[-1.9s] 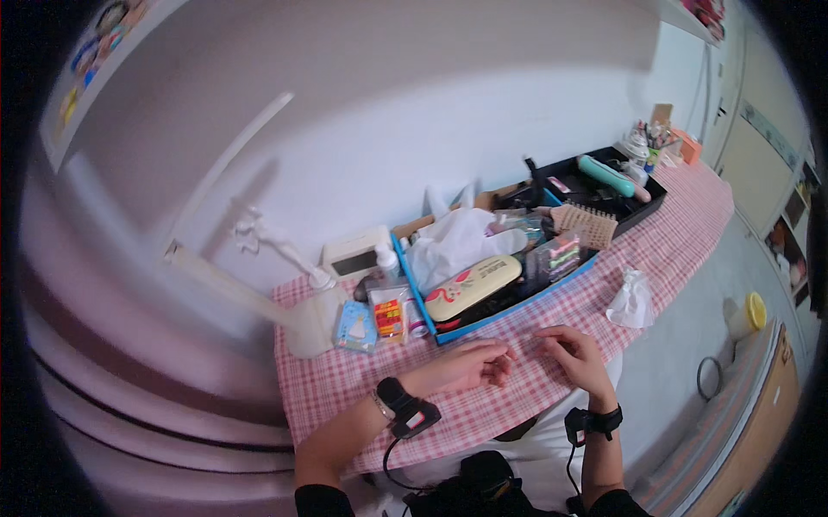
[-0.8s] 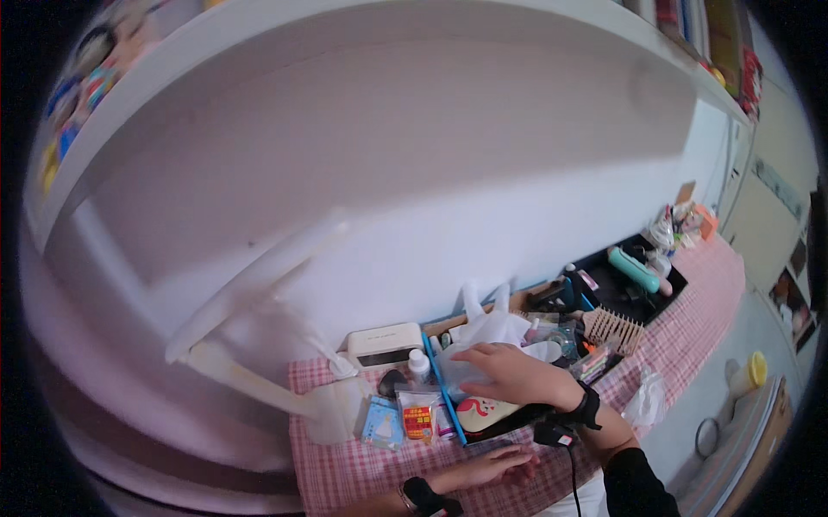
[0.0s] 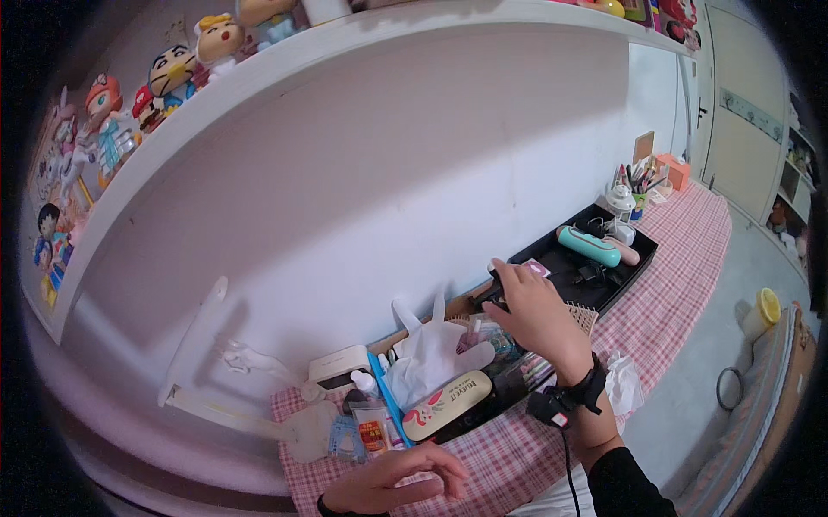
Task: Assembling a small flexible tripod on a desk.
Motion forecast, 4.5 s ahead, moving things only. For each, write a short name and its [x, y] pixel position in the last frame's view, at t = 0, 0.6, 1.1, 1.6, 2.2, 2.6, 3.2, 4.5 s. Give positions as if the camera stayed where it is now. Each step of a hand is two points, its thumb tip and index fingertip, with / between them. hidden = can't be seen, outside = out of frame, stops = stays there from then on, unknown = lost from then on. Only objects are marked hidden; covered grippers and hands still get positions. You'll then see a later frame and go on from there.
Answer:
black flexible tripod with phone clamp: [489, 297] [496, 286] [446, 274] [373, 364] [398, 368] [463, 425] [487, 451] [473, 463]
left hand: [441, 486]/[466, 469] [369, 446]/[389, 435] [362, 375]/[375, 359] [383, 368]/[405, 354] [423, 390]/[427, 387] [489, 458]/[487, 432] [495, 508]/[500, 454] [488, 491]/[481, 465]
right hand: [492, 305]/[502, 264] [511, 284]/[521, 277] [492, 279]/[502, 262] [400, 403]/[392, 374] [466, 412]/[466, 344] [471, 449]/[457, 409] [471, 472]/[463, 453] [477, 477]/[476, 451]

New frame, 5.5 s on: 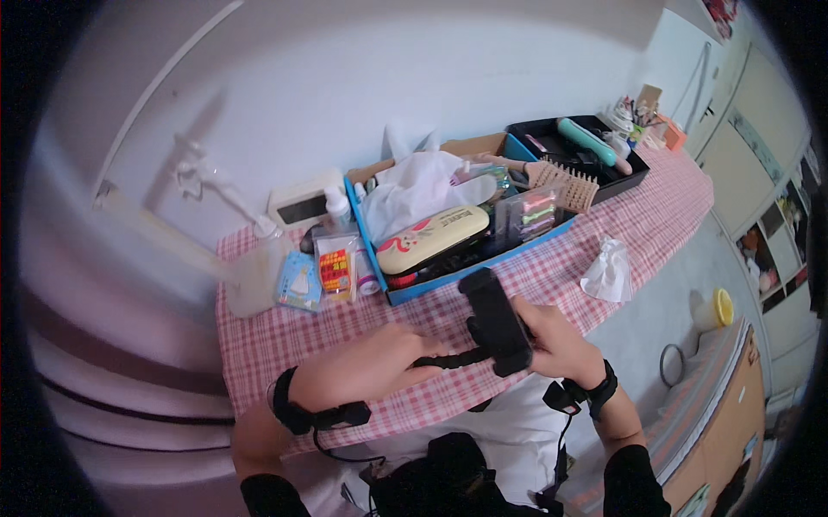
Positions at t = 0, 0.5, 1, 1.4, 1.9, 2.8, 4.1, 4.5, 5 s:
black flexible tripod with phone clamp: [489, 344] [481, 354] [525, 336] [511, 355] [519, 341] [480, 328] [470, 318] stops
left hand: [438, 374]/[442, 354] [470, 378]/[463, 362] [467, 359]/[466, 316] [477, 378]/[482, 352] [468, 357]/[463, 338] [444, 349]/[444, 325] [433, 354]/[441, 312] [429, 356]/[435, 317] [427, 364]/[432, 308]
right hand: [499, 358]/[507, 318] [503, 368]/[495, 334] [523, 344]/[514, 321] [502, 355]/[497, 331] [500, 363]/[506, 323] [485, 356]/[481, 288] [498, 369]/[498, 326] [493, 374]/[491, 331] [504, 386]/[512, 302]

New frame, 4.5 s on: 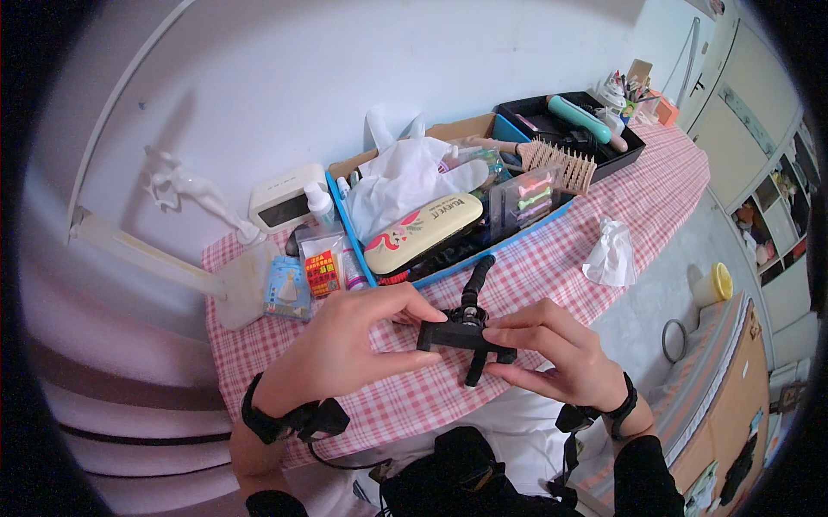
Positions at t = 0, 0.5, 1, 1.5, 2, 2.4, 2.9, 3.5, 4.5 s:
black flexible tripod with phone clamp: [467, 321] [464, 321] [460, 314] [465, 328] [475, 327] [495, 302] [483, 302] [510, 326] [495, 334]
left hand: [429, 364]/[433, 322] [428, 373]/[430, 313] [429, 365]/[428, 304] [432, 341]/[430, 314] [443, 351]/[436, 325] [452, 348]/[444, 318] [478, 404]/[458, 332] [466, 411]/[472, 364] [461, 399]/[494, 307]
right hand: [499, 378]/[494, 335] [511, 390]/[516, 302] [500, 345]/[504, 266] [490, 361]/[485, 269] [468, 357]/[458, 338] [474, 332]/[472, 326] [473, 337]/[476, 327] [489, 390]/[473, 331] [464, 388]/[470, 339]

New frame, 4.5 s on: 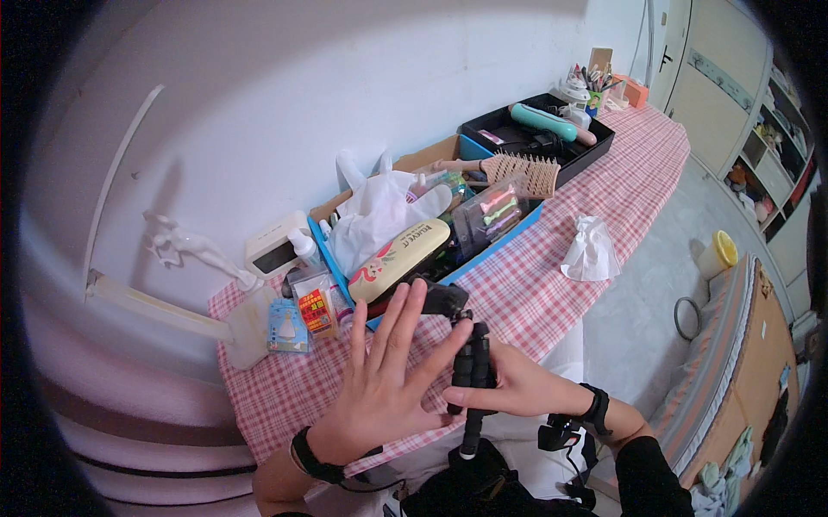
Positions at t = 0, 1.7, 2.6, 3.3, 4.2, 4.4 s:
black flexible tripod with phone clamp: [472, 346] [443, 347] [441, 353] [441, 344] [444, 337] [444, 336]
left hand: [451, 411]/[462, 321] [449, 406]/[442, 319] [462, 428]/[435, 322] [443, 433]/[439, 324] [424, 420]/[435, 321] [424, 421]/[438, 320]
right hand: [447, 400]/[452, 354] [446, 429]/[435, 376] [465, 380]/[450, 365] [476, 370]/[481, 356] [481, 355]/[502, 353] [484, 354]/[509, 350]

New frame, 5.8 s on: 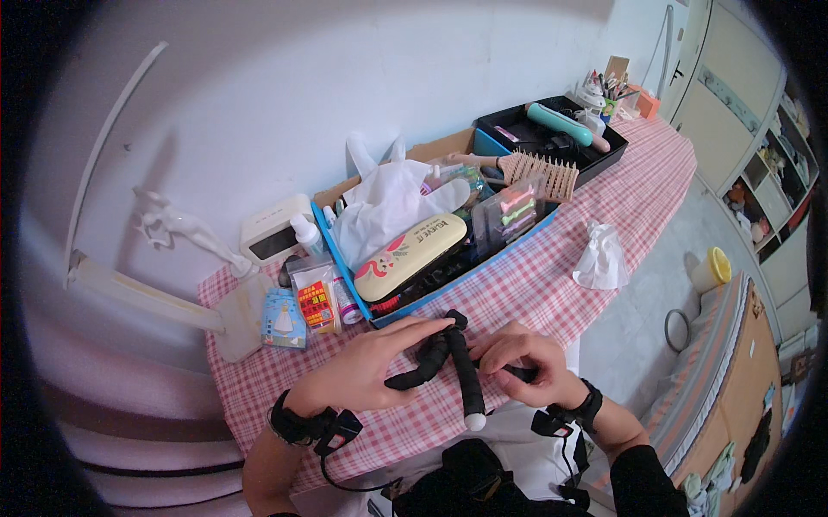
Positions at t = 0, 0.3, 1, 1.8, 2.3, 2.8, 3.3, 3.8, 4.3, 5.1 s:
black flexible tripod with phone clamp: [448, 340] [450, 340] [457, 345] [461, 343] [462, 347] [463, 347] [460, 351] [465, 361] [457, 353] [437, 328]
left hand: [417, 393]/[450, 320] [424, 399]/[451, 325] [428, 400]/[456, 328] [431, 394]/[458, 325] [433, 401]/[459, 330] [439, 399]/[468, 330] [443, 399]/[467, 334] [443, 410]/[474, 345] [439, 406]/[466, 335] [433, 380]/[438, 310]
right hand: [494, 378]/[491, 371] [490, 390]/[482, 366] [508, 315]/[499, 307] [532, 275]/[510, 291] [525, 330]/[533, 291] [504, 347]/[531, 333] [497, 360]/[512, 354] [499, 368]/[521, 372] [497, 357]/[504, 340] [516, 395]/[518, 362]

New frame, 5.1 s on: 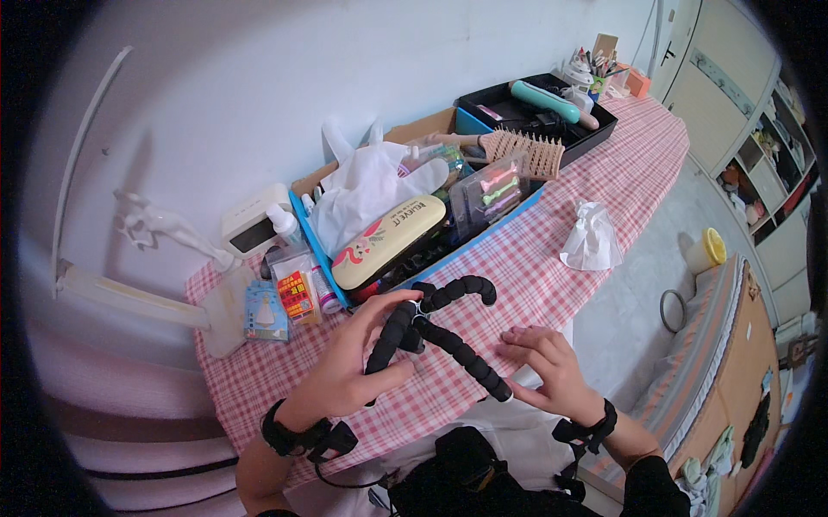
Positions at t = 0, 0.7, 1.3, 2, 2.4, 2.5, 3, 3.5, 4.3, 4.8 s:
black flexible tripod with phone clamp: [417, 315] [435, 331] [433, 331] [433, 331] [429, 342] [424, 339] [434, 330] [435, 367] [419, 384] [417, 352]
left hand: [414, 370]/[417, 297] [437, 389]/[437, 313] [424, 394]/[436, 311] [414, 390]/[431, 311] [401, 396]/[422, 324] [404, 395]/[420, 325] [432, 380]/[396, 359] [426, 381]/[378, 392] [422, 366]/[390, 383] [434, 354]/[397, 292]
right hand: [505, 382]/[505, 348] [474, 393]/[481, 306] [483, 379]/[477, 310] [485, 370]/[481, 327] [484, 371]/[479, 343] [481, 371]/[478, 343] [484, 370]/[481, 337] [480, 401]/[462, 380] [457, 409]/[435, 388] [459, 396]/[446, 368]

